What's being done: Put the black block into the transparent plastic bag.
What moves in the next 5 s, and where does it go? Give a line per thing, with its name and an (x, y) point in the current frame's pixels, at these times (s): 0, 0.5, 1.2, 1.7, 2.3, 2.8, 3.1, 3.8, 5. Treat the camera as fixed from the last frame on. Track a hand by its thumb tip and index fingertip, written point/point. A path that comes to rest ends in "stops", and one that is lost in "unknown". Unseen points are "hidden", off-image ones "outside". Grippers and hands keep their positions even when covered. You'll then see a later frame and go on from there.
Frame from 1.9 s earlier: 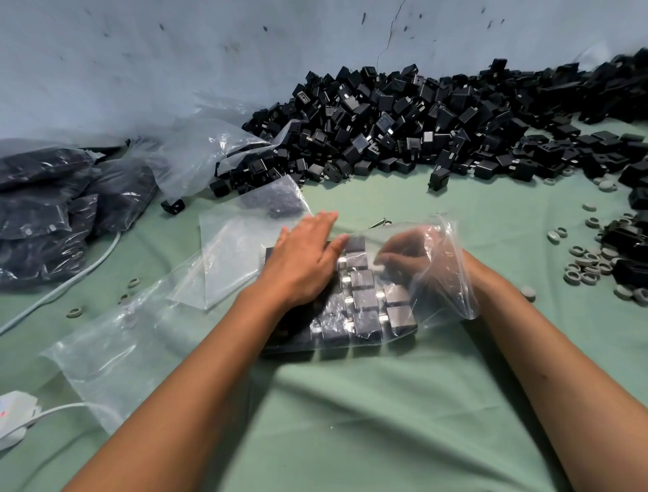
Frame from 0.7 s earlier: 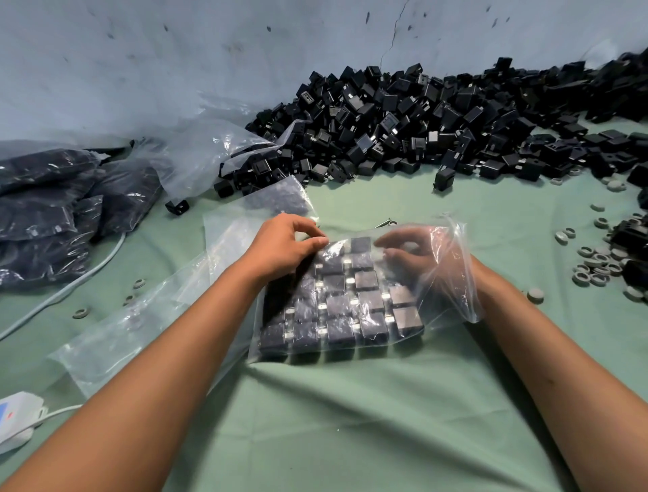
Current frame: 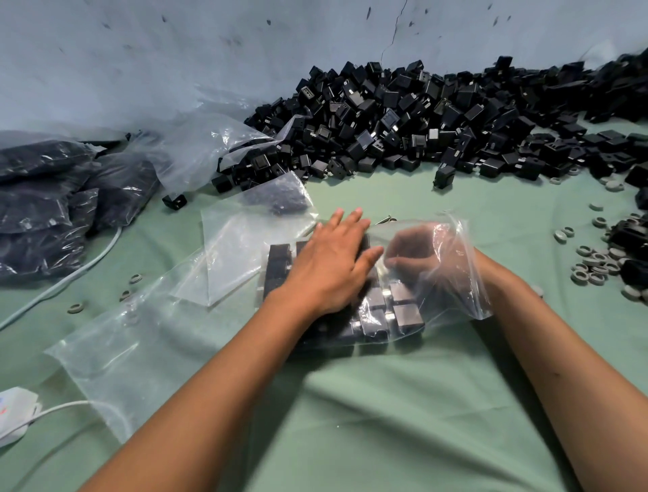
transparent zip bag filled with black blocks: (377, 286) (366, 287) (362, 287) (300, 293) (285, 283) (285, 283) (310, 287) (307, 289) (295, 283)
black charger block: hidden hidden hidden (289, 202) (289, 202) (318, 179) (397, 209) (393, 231) (325, 271)
left hand: (381, 246)/(368, 215) (305, 217)/(298, 239) (264, 249)/(263, 248) (226, 250)/(225, 252) (229, 212)/(229, 211) (323, 226)/(327, 226) (349, 231)/(391, 224) (370, 244)/(377, 240) (303, 210)/(305, 210)
right hand: (386, 263)/(388, 265) (396, 274)/(395, 268) (462, 200)/(435, 227) (370, 227)/(370, 258) (379, 185)/(382, 191) (329, 198)/(326, 182) (405, 219)/(395, 204) (398, 233)/(387, 222) (331, 266)/(334, 263)

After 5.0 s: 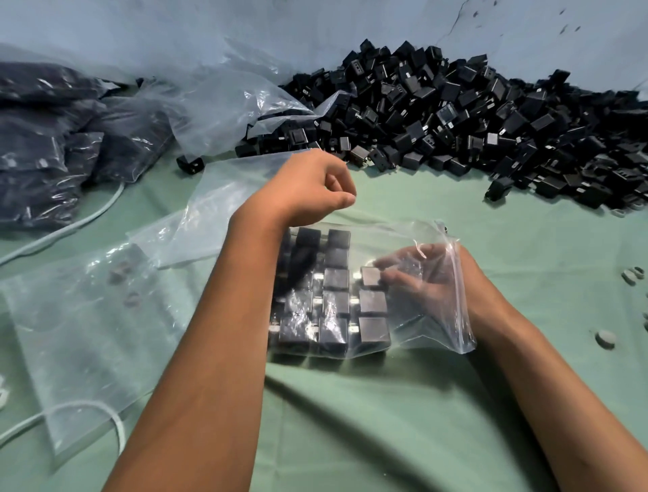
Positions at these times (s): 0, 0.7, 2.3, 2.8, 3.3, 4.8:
black charger block: hidden (323, 171) hidden (410, 274) (402, 264) (372, 254)
left hand: (350, 199)/(353, 199) (337, 226)/(337, 224) (408, 228)/(417, 228) (414, 209)/(422, 211) (390, 186)/(398, 180) (343, 232)/(337, 232)
right hand: (383, 272)/(381, 267) (449, 214)/(440, 208) (429, 238)/(444, 239) (401, 242)/(390, 245) (389, 239)/(389, 243) (375, 250)/(362, 240)

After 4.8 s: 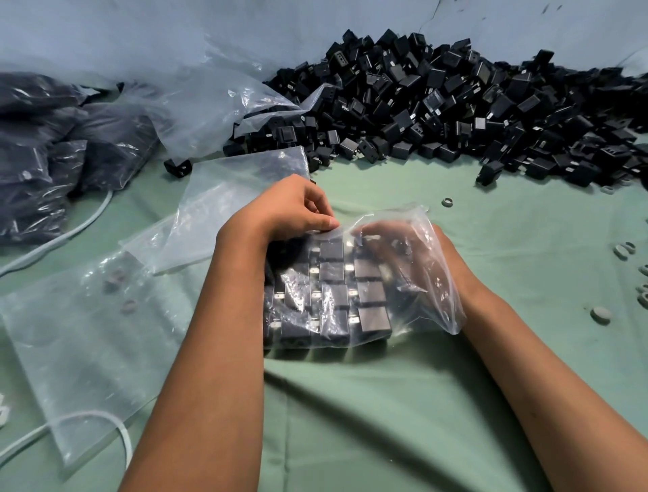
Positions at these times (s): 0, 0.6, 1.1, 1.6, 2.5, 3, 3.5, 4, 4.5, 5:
transparent zip bag filled with black blocks: (339, 284) (342, 283) (347, 273) (354, 282) (351, 280) (353, 282) (354, 282) (355, 280) (343, 284) (343, 284)
small empty transparent bag: (218, 198) (218, 198) (218, 198) (218, 198) (218, 198) (218, 198) (218, 198) (218, 198) (218, 198) (169, 230)
left hand: (337, 226)/(331, 226) (337, 229)/(328, 229) (286, 206)/(271, 223) (280, 214)/(267, 226) (278, 212)/(261, 226) (277, 207)/(263, 222) (279, 204)/(271, 219) (286, 192)/(278, 207) (304, 204)/(302, 199) (269, 189)/(264, 177)
right hand: (370, 242)/(356, 232) (373, 237)/(364, 236) (429, 205)/(407, 208) (447, 282)/(415, 252) (419, 285)/(411, 285) (417, 269)/(411, 266) (416, 260)/(410, 257) (420, 251)/(404, 246) (469, 176)/(471, 193) (299, 198)/(297, 174)

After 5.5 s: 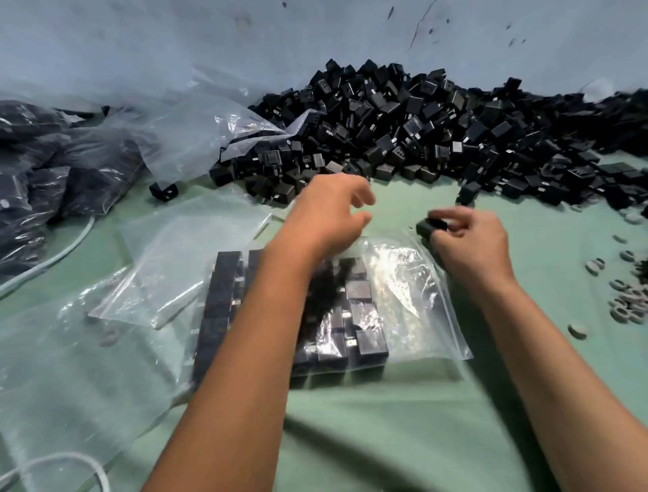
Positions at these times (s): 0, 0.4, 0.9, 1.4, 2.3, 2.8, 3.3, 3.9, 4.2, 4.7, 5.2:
transparent zip bag filled with black blocks: (334, 309) (350, 312) (349, 313) (341, 313) (333, 309) (326, 309) (323, 305) (329, 304) (329, 307) (316, 312) (316, 312)
black charger block: (430, 229) (434, 242) hidden hidden (369, 250) (358, 249) (348, 250) stops
left hand: (368, 211)/(376, 198) (378, 238)/(428, 232) (389, 246)/(438, 240) (402, 240)/(413, 236) (349, 262)/(349, 256) (333, 241)/(338, 227) (205, 178)/(208, 168) (280, 243)/(265, 245) (279, 249)/(263, 247) (222, 206)/(218, 214) (226, 191)/(230, 195)
right hand: (436, 232)/(433, 205) (442, 245)/(432, 216) (437, 225)/(442, 225) (409, 266)/(405, 268) (374, 272)/(375, 246) (369, 268)/(361, 248) (375, 267)/(364, 247) (383, 250)/(380, 249) (452, 220)/(438, 207) (280, 204)/(233, 178) (278, 201)/(270, 170)

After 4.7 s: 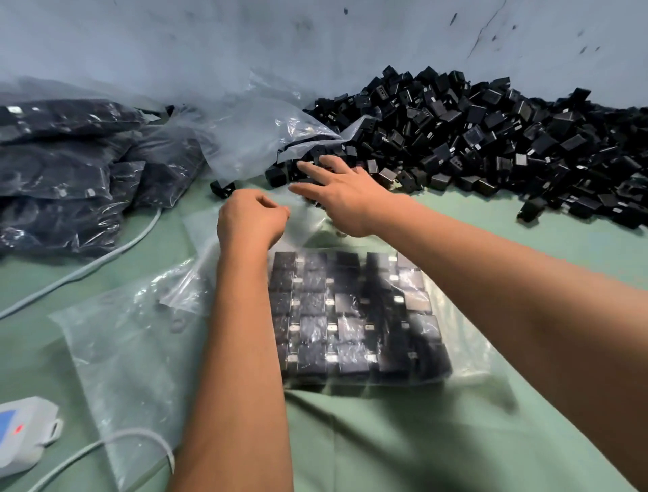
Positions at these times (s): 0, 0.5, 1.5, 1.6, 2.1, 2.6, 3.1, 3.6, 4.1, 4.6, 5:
transparent zip bag filled with black blocks: (370, 320) (370, 320) (393, 324) stops
black charger block: hidden (333, 193) (517, 248) (519, 250) (500, 293) (480, 333) (473, 354) stops
black charger block: hidden hidden hidden hidden hidden (508, 277) (508, 277) (508, 277) (518, 282) (477, 296) (469, 300)
left hand: (284, 207)/(280, 215) (290, 193)/(294, 197) (443, 261)/(492, 270) (456, 266)/(485, 269) (468, 276)/(479, 267) (477, 274)/(490, 269) (479, 277)/(490, 274) (478, 278)/(490, 275) (473, 277)/(484, 274) (471, 269)/(486, 268) (472, 267)/(483, 261)
right hand: (338, 209)/(294, 180) (333, 205)/(327, 175) (520, 253)/(531, 237) (511, 254)/(519, 241) (479, 296)/(479, 291) (473, 328)/(468, 324) (475, 342)/(470, 335) (507, 264)/(512, 273) (484, 290)/(521, 277) (473, 305)/(482, 294) (469, 303)/(466, 285)

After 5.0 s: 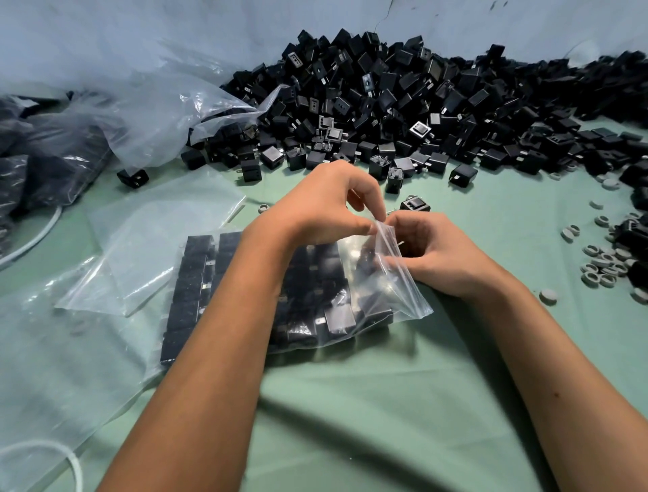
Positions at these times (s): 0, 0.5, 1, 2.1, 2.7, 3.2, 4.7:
black charger block: (375, 259) (371, 282) stops
black charger block: (414, 206) (414, 206) (414, 206) (417, 220) (390, 244) (371, 259) (363, 261)
black charger block: (394, 182) (394, 182) (394, 182) (394, 182) (394, 182) (394, 182) (409, 207)
left hand: (374, 226)/(383, 219) (361, 211)/(367, 207) (349, 209)/(356, 207) (358, 216)/(392, 197) (373, 214)/(377, 208) (374, 212)/(378, 209) (363, 216)/(367, 210)
right hand: (375, 261)/(373, 245) (370, 280)/(371, 274) (369, 268)/(376, 272) (411, 232)/(397, 212) (377, 246)/(376, 245) (357, 253)/(370, 249) (405, 203)/(420, 189)

